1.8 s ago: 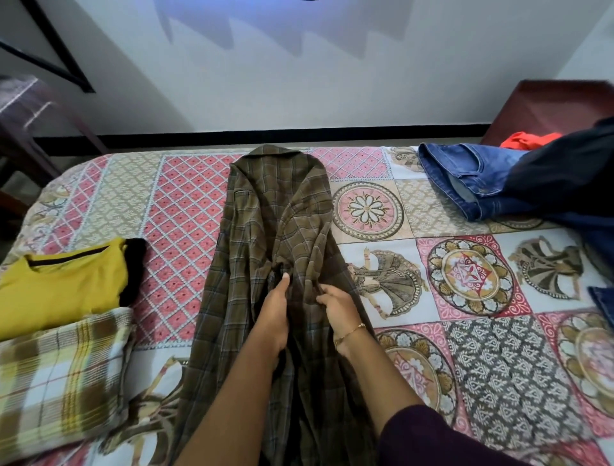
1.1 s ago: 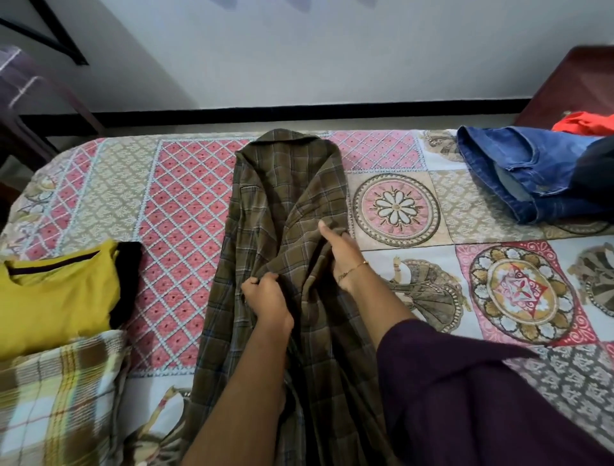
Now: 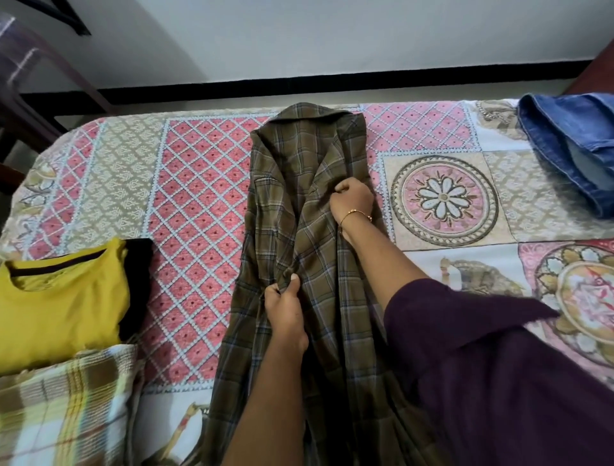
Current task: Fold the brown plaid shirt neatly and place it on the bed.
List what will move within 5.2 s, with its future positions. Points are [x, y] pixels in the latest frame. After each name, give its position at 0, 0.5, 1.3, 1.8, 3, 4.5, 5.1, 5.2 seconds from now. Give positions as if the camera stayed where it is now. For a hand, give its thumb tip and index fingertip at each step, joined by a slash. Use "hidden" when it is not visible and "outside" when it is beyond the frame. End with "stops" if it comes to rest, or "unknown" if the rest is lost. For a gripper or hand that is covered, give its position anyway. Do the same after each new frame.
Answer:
brown plaid shirt: [315, 307] [322, 321] [326, 373] [325, 405] outside outside outside outside
left hand: [297, 275]/[295, 283] [334, 304]/[296, 296] [354, 435]/[350, 432] outside outside outside outside outside
right hand: [340, 195]/[334, 190] [361, 338]/[386, 303] [382, 447]/[385, 429] outside outside outside outside outside

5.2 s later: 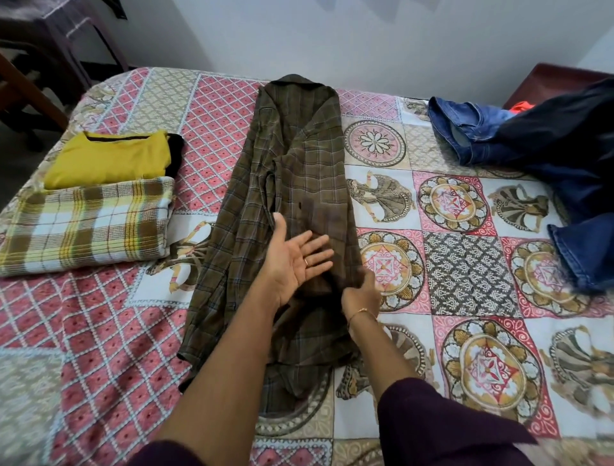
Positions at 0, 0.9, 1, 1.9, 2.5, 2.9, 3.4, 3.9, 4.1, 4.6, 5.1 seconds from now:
brown plaid shirt: [285, 216] [290, 219] [291, 225] [291, 229] [287, 226] [286, 231] [284, 231] [280, 237] [276, 242] [282, 209] [290, 187]
left hand: [287, 214]/[318, 231] [295, 326]/[294, 343] [288, 331]/[285, 357] [297, 403]/[293, 378] [273, 356]/[267, 374] [284, 382]/[284, 389] [195, 341]/[182, 335] [229, 365]/[229, 345] [249, 338]/[237, 294] [238, 218]/[244, 213] [254, 185]/[246, 192]
right hand: [351, 292]/[350, 272] [357, 324]/[367, 322] [357, 328]/[374, 326] [384, 363]/[404, 358] [324, 352]/[331, 359] [320, 359]/[346, 372] [272, 357]/[276, 355] [267, 335]/[284, 301] [263, 298]/[255, 280] [282, 206]/[277, 197] [296, 179]/[305, 184]

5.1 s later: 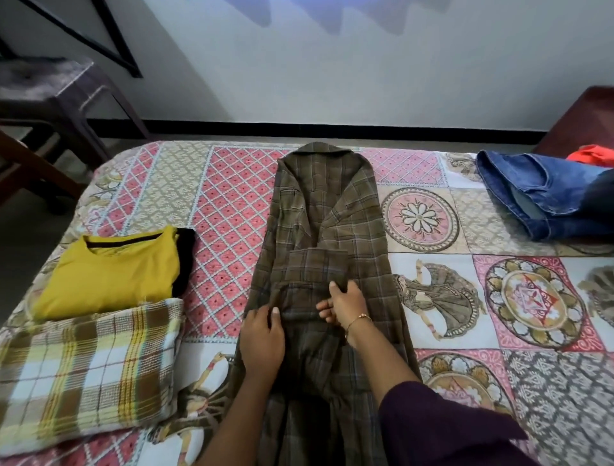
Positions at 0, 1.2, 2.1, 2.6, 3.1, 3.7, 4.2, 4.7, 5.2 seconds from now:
brown plaid shirt: [321, 293] [311, 295] [312, 295] [326, 291] [324, 293] [320, 296] [314, 303] [316, 359] [317, 348]
left hand: [277, 300]/[268, 301] [230, 292]/[252, 278] [252, 294]/[262, 284] [295, 306]/[295, 301] [281, 315]/[291, 314] [274, 337]/[283, 328] [247, 338]/[251, 324] outside/[281, 423] [288, 410]/[293, 401]
right hand: [328, 284]/[337, 281] [307, 283]/[286, 289] [272, 268]/[284, 252] [326, 299]/[327, 265] [336, 302]/[337, 277] [324, 261]/[324, 253] [281, 294]/[286, 293] [278, 386]/[271, 369] [338, 325]/[332, 319]

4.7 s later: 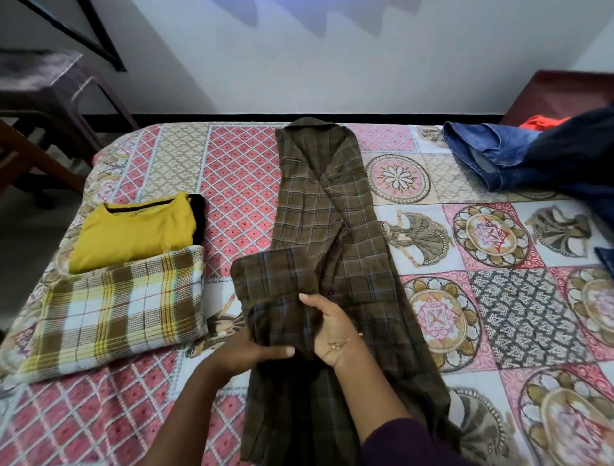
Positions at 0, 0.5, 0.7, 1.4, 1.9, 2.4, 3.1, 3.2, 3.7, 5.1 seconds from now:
brown plaid shirt: [324, 274] [323, 273] [325, 267] [325, 276] [329, 290] [333, 285] [338, 286] [336, 288] [343, 293] [339, 288]
left hand: [304, 357]/[299, 323] [303, 320]/[305, 317] [290, 313]/[278, 324] [292, 385]/[274, 379] [299, 452]/[296, 453] [288, 416]/[284, 410] [324, 420]/[319, 421] [315, 433]/[311, 426] [277, 446]/[274, 423] [309, 429]/[275, 397]
right hand: [295, 297]/[286, 291] [339, 253]/[333, 251] [341, 261]/[351, 263] [324, 333]/[328, 324] [284, 365]/[299, 364] [305, 356]/[311, 348] [322, 355]/[327, 353] [331, 360]/[332, 345] [333, 383]/[331, 368] [404, 397]/[424, 380]

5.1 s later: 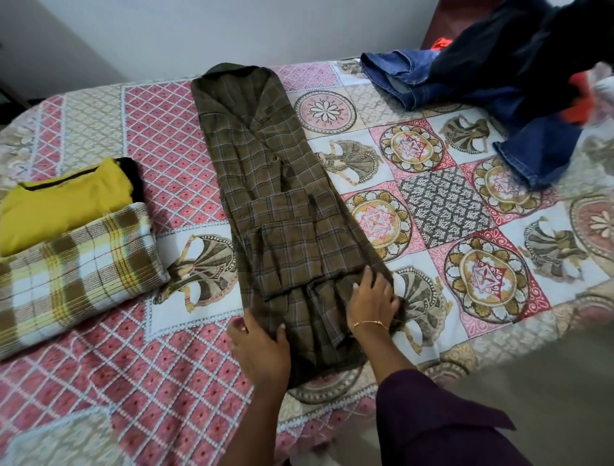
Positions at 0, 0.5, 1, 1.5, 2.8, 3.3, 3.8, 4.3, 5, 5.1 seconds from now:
brown plaid shirt: [285, 209] [288, 215] [294, 217] [294, 218] [266, 162] [266, 161] [269, 164] [265, 160] [264, 163] [262, 165]
left hand: [282, 329]/[247, 314] [295, 358]/[288, 337] [281, 372]/[266, 367] [286, 351]/[266, 356] [252, 185]/[244, 201] [299, 199]/[287, 183] [272, 196]/[258, 185] [216, 191]/[220, 195] [228, 191]/[240, 194] [233, 197]/[244, 206]
right hand: [356, 285]/[370, 270] [393, 326]/[384, 296] [424, 324]/[408, 311] [390, 314]/[415, 322] [304, 168]/[314, 151] [315, 155]/[312, 160] [295, 194]/[303, 180] [343, 179]/[342, 181] [316, 172]/[312, 184] [316, 178]/[318, 190]

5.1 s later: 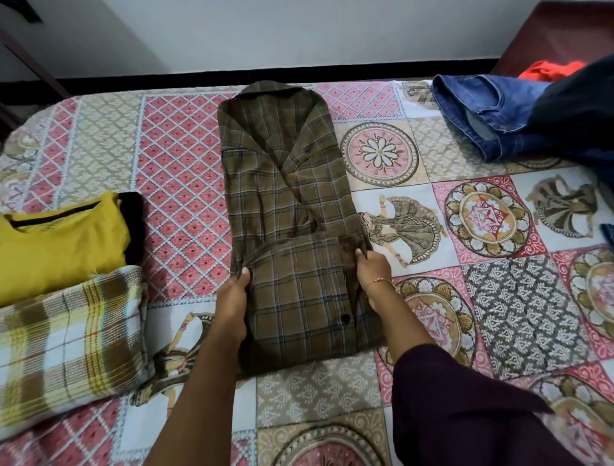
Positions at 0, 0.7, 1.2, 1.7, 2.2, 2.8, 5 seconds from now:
brown plaid shirt: [290, 226] [292, 233] [290, 207] [285, 179] [283, 178] [295, 201] [285, 268]
left hand: [248, 268]/[260, 275] [334, 363]/[341, 298] [316, 284]/[331, 255] [291, 169]/[295, 163] [253, 200]/[218, 206] [227, 232]/[235, 235] [221, 257]/[200, 251]
right hand: [355, 249]/[354, 262] [366, 280]/[379, 267] [335, 224]/[329, 257] [336, 196]/[346, 213] [342, 199]/[358, 212] [362, 214]/[358, 185] [370, 233]/[331, 259]

